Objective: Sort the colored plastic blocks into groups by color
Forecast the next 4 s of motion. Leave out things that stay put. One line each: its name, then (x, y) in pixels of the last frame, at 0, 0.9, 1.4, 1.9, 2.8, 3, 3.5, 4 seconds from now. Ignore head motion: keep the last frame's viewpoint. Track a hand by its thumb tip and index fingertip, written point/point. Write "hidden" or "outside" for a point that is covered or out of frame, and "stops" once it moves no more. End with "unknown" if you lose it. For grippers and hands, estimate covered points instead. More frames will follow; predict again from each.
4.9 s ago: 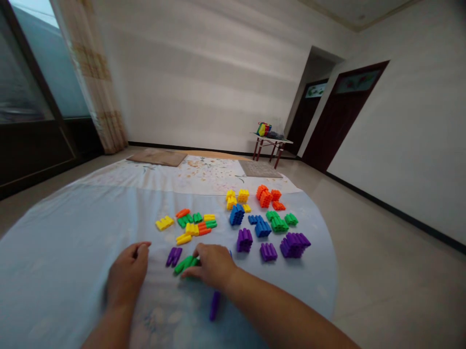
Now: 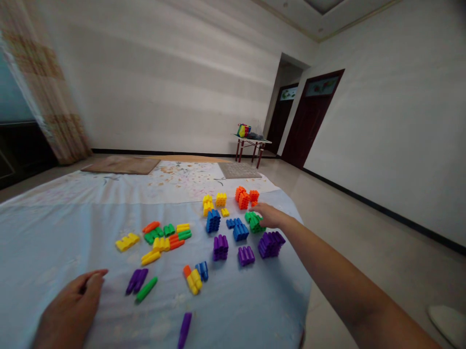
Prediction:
orange ridged block: (175, 241) (175, 241) (175, 241) (174, 257) (173, 275) (173, 276) (175, 278) (163, 272)
green two-peg block: (185, 235) (185, 235) (185, 235) (183, 243) (179, 261) (178, 262) (176, 261) (179, 255)
yellow block with orange tip: (192, 279) (192, 279) (192, 279) (192, 279) (192, 279) (192, 279) (162, 297) (153, 297)
left hand: (98, 274)/(104, 274) (99, 277)/(108, 273) (98, 278)/(108, 273) (98, 278)/(109, 273) (102, 276)/(108, 269) (131, 268)/(133, 262) (169, 269)/(164, 280) (156, 269)/(152, 279)
right hand: (262, 221)/(248, 212) (193, 292)/(180, 277) (171, 271)/(162, 255) (183, 258)/(172, 252) (185, 268)/(174, 258) (184, 267)/(174, 257) (182, 266)/(172, 255) (185, 257)/(179, 244)

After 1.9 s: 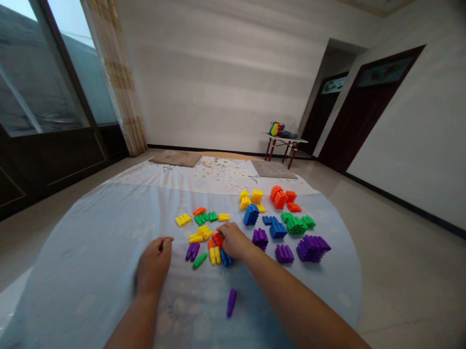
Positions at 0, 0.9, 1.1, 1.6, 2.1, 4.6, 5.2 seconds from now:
orange ridged block: (218, 238) (218, 253) (218, 254) (219, 255) (210, 248) (290, 192) (290, 192)
green two-peg block: (225, 229) (223, 243) (222, 244) (221, 242) stops
yellow block with orange tip: (214, 253) (214, 253) (214, 253) (214, 268) (204, 268) stops
left hand: (168, 241)/(173, 240) (172, 240)/(173, 237) (191, 238)/(190, 235) (216, 247)/(212, 255) (208, 244)/(204, 251) (171, 236)/(174, 237) (172, 237)/(177, 237)
right hand: (226, 241)/(216, 234) (228, 249)/(219, 239) (227, 248)/(219, 238) (226, 247)/(218, 235) (228, 240)/(223, 228) (288, 185)/(282, 178) (201, 239)/(204, 231)

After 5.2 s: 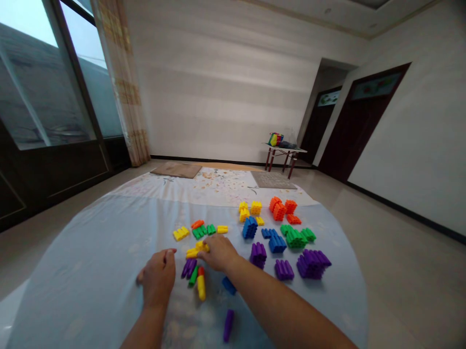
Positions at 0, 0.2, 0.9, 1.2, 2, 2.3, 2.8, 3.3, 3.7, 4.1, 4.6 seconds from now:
yellow three-peg block: (202, 247) (202, 248) (226, 209) (256, 199) (256, 204) stops
yellow three-peg block: (181, 233) (181, 233) (181, 233) (181, 233) (181, 233) (181, 233) (171, 238) (185, 247) (191, 270) (190, 262) (210, 247)
orange peg block: (197, 224) (197, 224) (197, 224) (197, 224) (197, 224) (197, 224) (181, 229) (191, 238) (197, 259) (198, 256) (200, 252)
yellow two-peg block: (222, 229) (222, 229) (222, 229) (222, 229) (222, 229) (217, 230) (208, 232) (219, 238) (218, 240) stops
yellow two-peg block: (191, 253) (191, 253) (191, 253) (191, 253) (191, 253) (191, 253) (191, 253) (191, 253) (204, 284) stops
purple two-peg block: (189, 269) (189, 269) (189, 269) (189, 269) (189, 269) (189, 269) (189, 269) (189, 269) (184, 293) stops
left hand: (169, 252)/(174, 252) (169, 252)/(174, 252) (168, 253)/(172, 253) (169, 252)/(174, 252) (170, 253)/(175, 253) (166, 254)/(170, 249) (161, 256)/(164, 247) (161, 256)/(164, 247) (161, 258)/(165, 248) (155, 257)/(163, 248) (158, 261)/(166, 250)
right hand: (198, 254)/(202, 246) (203, 254)/(203, 247) (233, 217)/(225, 202) (262, 203)/(255, 195) (224, 211)/(217, 203) (196, 225)/(206, 220) (166, 236)/(182, 221) (181, 254)/(190, 239) (186, 282)/(188, 256) (188, 273)/(185, 255) (202, 253)/(211, 246)

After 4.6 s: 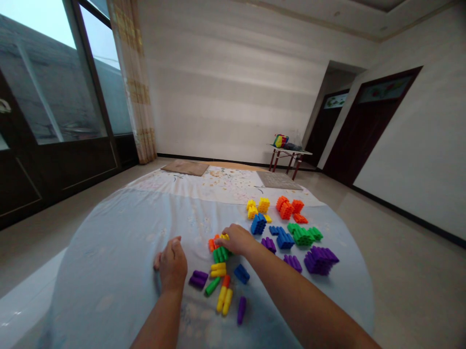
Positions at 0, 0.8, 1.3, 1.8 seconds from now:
yellow three-peg block: (223, 238) (259, 202) (271, 197) (265, 197)
right hand: (216, 243)/(223, 238) (255, 213)/(253, 202) (274, 202)/(268, 192) (270, 202)/(264, 192)

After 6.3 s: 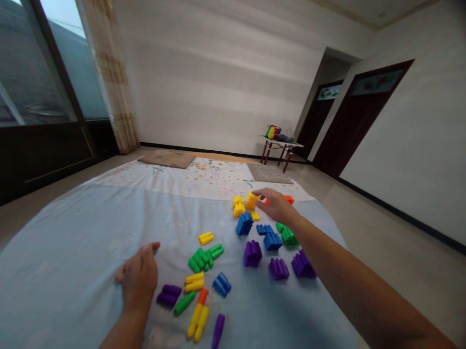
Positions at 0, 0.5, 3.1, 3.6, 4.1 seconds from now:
green three-peg block: (198, 261) (198, 261) (288, 214) (284, 222) hidden
right hand: (256, 203)/(251, 195) (202, 264)/(191, 258) (296, 221)/(282, 210) (293, 223)/(278, 214) (271, 210)/(260, 206)

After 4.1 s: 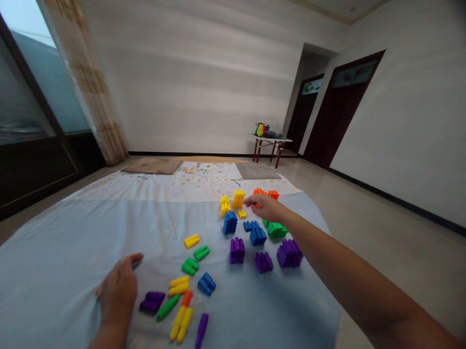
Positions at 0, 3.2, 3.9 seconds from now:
right hand: (252, 208)/(241, 205) (227, 267)/(220, 261) (203, 292)/(197, 278)

